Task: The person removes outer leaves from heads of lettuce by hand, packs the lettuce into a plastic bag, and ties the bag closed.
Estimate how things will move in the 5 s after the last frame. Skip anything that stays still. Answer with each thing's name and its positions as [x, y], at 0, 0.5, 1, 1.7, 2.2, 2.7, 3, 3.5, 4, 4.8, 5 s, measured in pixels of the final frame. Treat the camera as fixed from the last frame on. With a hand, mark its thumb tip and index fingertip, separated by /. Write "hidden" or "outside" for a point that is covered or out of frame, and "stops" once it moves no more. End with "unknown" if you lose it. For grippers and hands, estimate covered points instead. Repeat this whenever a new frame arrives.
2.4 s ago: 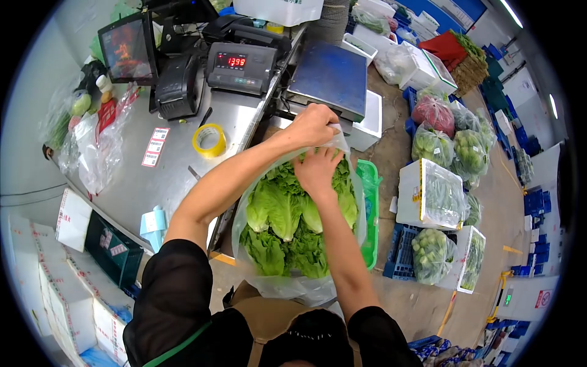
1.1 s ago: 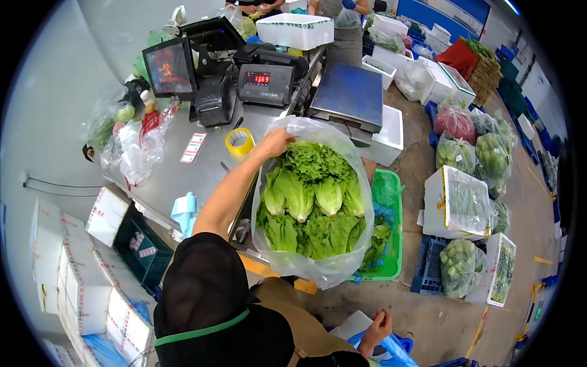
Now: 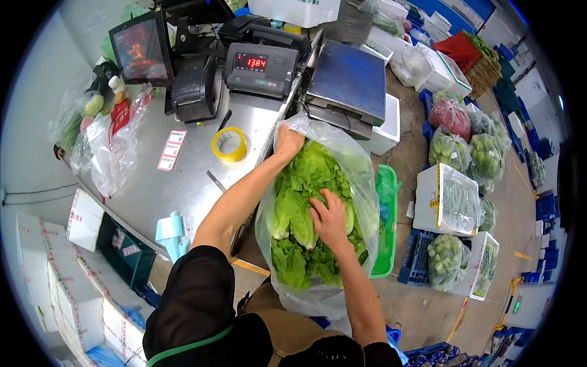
loose lettuce leaf scraps: hidden hidden hidden hidden hidden hidden hidden [308, 201] [408, 252] hidden hidden
left hand: [304, 128]/[304, 124] [311, 150]/[313, 141] [311, 145]/[310, 143] [329, 127]/[311, 122] [308, 117]/[306, 114] [311, 142]/[313, 134] [304, 135]/[306, 134] [310, 205]/[315, 198] [411, 239]/[418, 235] [368, 359]/[369, 356] outside/[360, 366]
right hand: [312, 210]/[314, 200] [313, 212]/[314, 202] [313, 212]/[314, 203] [314, 213]/[315, 205] [311, 211]/[313, 204] [291, 183]/[302, 174] [306, 194]/[307, 193] [438, 243]/[437, 238] [406, 270]/[406, 268] outside outside

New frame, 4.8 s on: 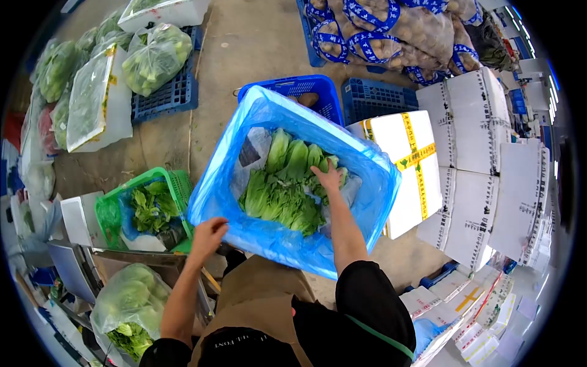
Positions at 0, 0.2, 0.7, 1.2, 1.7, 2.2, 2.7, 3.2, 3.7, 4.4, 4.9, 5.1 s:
bunch of romaine lettuce heads: [305, 161] [305, 160] [308, 160] [314, 173] [135, 321] outside [141, 338] outside [121, 338] [130, 328] [128, 341] [125, 339]
left hand: [227, 227]/[225, 221] [275, 191]/[273, 186] [303, 157]/[293, 139] [295, 197]/[294, 181] outside outside [138, 360]/[139, 358] outside [166, 346]/[163, 344] [146, 343]/[143, 342] [144, 362]/[144, 362] outside
right hand: [312, 168]/[329, 159] [307, 158]/[325, 154] [304, 161]/[323, 160] [311, 192]/[332, 181] [165, 348]/[155, 348] outside [124, 355]/[123, 341] outside/[87, 364] outside/[97, 365] [128, 352]/[115, 344] [119, 361]/[109, 355] [108, 361]/[105, 360]

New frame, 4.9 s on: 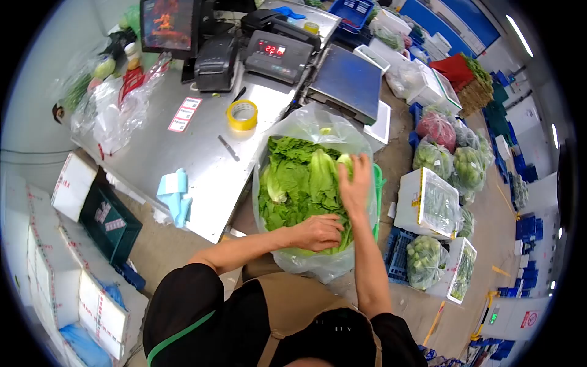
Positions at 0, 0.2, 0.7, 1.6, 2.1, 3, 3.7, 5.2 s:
romaine lettuce head: hidden hidden hidden outside outside [380, 361] [397, 339] [385, 324]
left hand: [338, 245]/[336, 241] [333, 257]/[333, 253] [357, 309]/[358, 306] [366, 322]/[358, 321] [359, 330]/[355, 329] [386, 344]/[383, 336] [405, 331]/[401, 324] [377, 295]/[381, 283]
right hand: [341, 166]/[353, 154] [380, 191]/[381, 185] [408, 286]/[402, 288] [342, 357]/[344, 358] outside outside/[386, 359] [409, 343]/[410, 329] [411, 313]/[397, 305]

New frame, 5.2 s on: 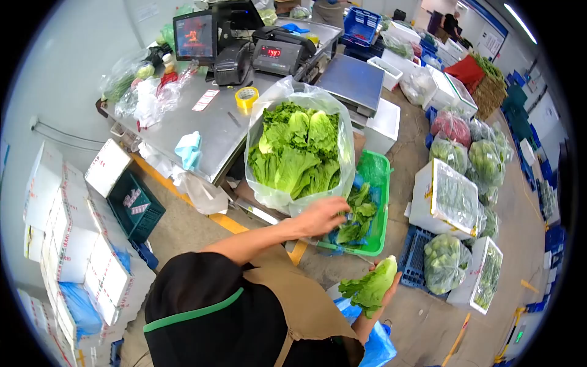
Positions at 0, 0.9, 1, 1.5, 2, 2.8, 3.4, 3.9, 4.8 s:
clear plastic bag of lettuce: [299, 149] [299, 149] [299, 149] [299, 149] [299, 149] [297, 153] [304, 153] [312, 143] [312, 163]
romaine lettuce head: [371, 286] [333, 158] [328, 150] [335, 152] [341, 146] stops
left hand: [344, 223]/[348, 210] [320, 136]/[326, 128] [311, 134]/[318, 127] [313, 138]/[319, 134] [293, 136]/[295, 134] [283, 187]/[294, 194] [274, 190]/[274, 180] [231, 109]/[236, 98] [352, 129]/[353, 129]
right hand: [403, 273]/[384, 260] [328, 137]/[337, 133] [327, 129]/[328, 130] [332, 128]/[343, 122] [356, 123]/[357, 120] [292, 102]/[294, 87] [308, 77]/[309, 84] [369, 68]/[372, 72] [350, 97]/[348, 100]

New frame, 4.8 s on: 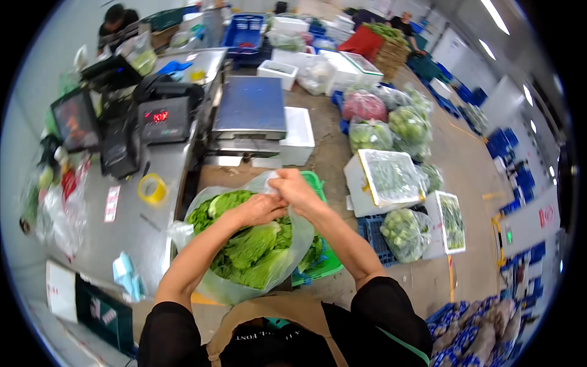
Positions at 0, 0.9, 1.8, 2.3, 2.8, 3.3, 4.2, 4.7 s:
clear plastic bag of lettuce: [249, 239] [248, 235] [239, 228] stops
romaine lettuce head: [272, 214] [272, 214] [254, 240] [301, 265] [347, 286] [385, 301] [379, 341] [368, 346]
romaine lettuce head: hidden hidden hidden [351, 347] [351, 347] [359, 350] [381, 358] [381, 358]
small romaine lettuce head: hidden hidden hidden hidden [343, 343] [343, 343] [343, 343] [354, 350]
left hand: [285, 213]/[284, 208] [256, 193]/[258, 187] [251, 251]/[250, 245] [276, 256]/[276, 243] [268, 242]/[259, 220] [386, 284]/[384, 264] [389, 330]/[385, 323] [379, 338]/[376, 332]
right hand: [271, 180]/[270, 184] [270, 184]/[275, 182] [321, 232]/[321, 228] [371, 310]/[371, 308] [355, 354]/[353, 360] [356, 346]/[358, 360] [328, 342]/[332, 336] [354, 357]/[361, 354]

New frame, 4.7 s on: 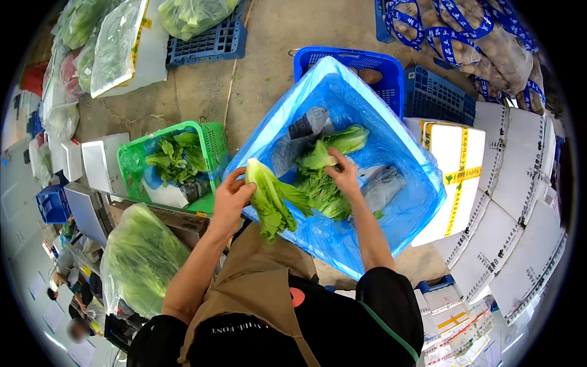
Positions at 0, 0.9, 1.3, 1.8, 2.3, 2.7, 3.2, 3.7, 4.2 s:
romaine lettuce head: [271, 197] [162, 200] [112, 275] [119, 263] [85, 263] [73, 267] [80, 225] [79, 242] [72, 232]
small romaine lettuce head: [317, 158] [242, 254] hidden hidden hidden hidden hidden hidden hidden
left hand: [253, 184]/[250, 169] [154, 211]/[157, 201] [117, 283]/[113, 272] [117, 300]/[112, 289] [100, 282]/[95, 274] [89, 290]/[86, 284] [94, 264]/[91, 260] [78, 261]/[77, 258] [80, 255]/[73, 255]
right hand: [327, 169]/[329, 152] [200, 202]/[189, 180] [104, 258]/[99, 254] [111, 212]/[115, 208] [71, 242]/[73, 230] [60, 241]/[57, 225] [58, 208]/[63, 201] [62, 207]/[67, 204] [63, 196]/[68, 191]

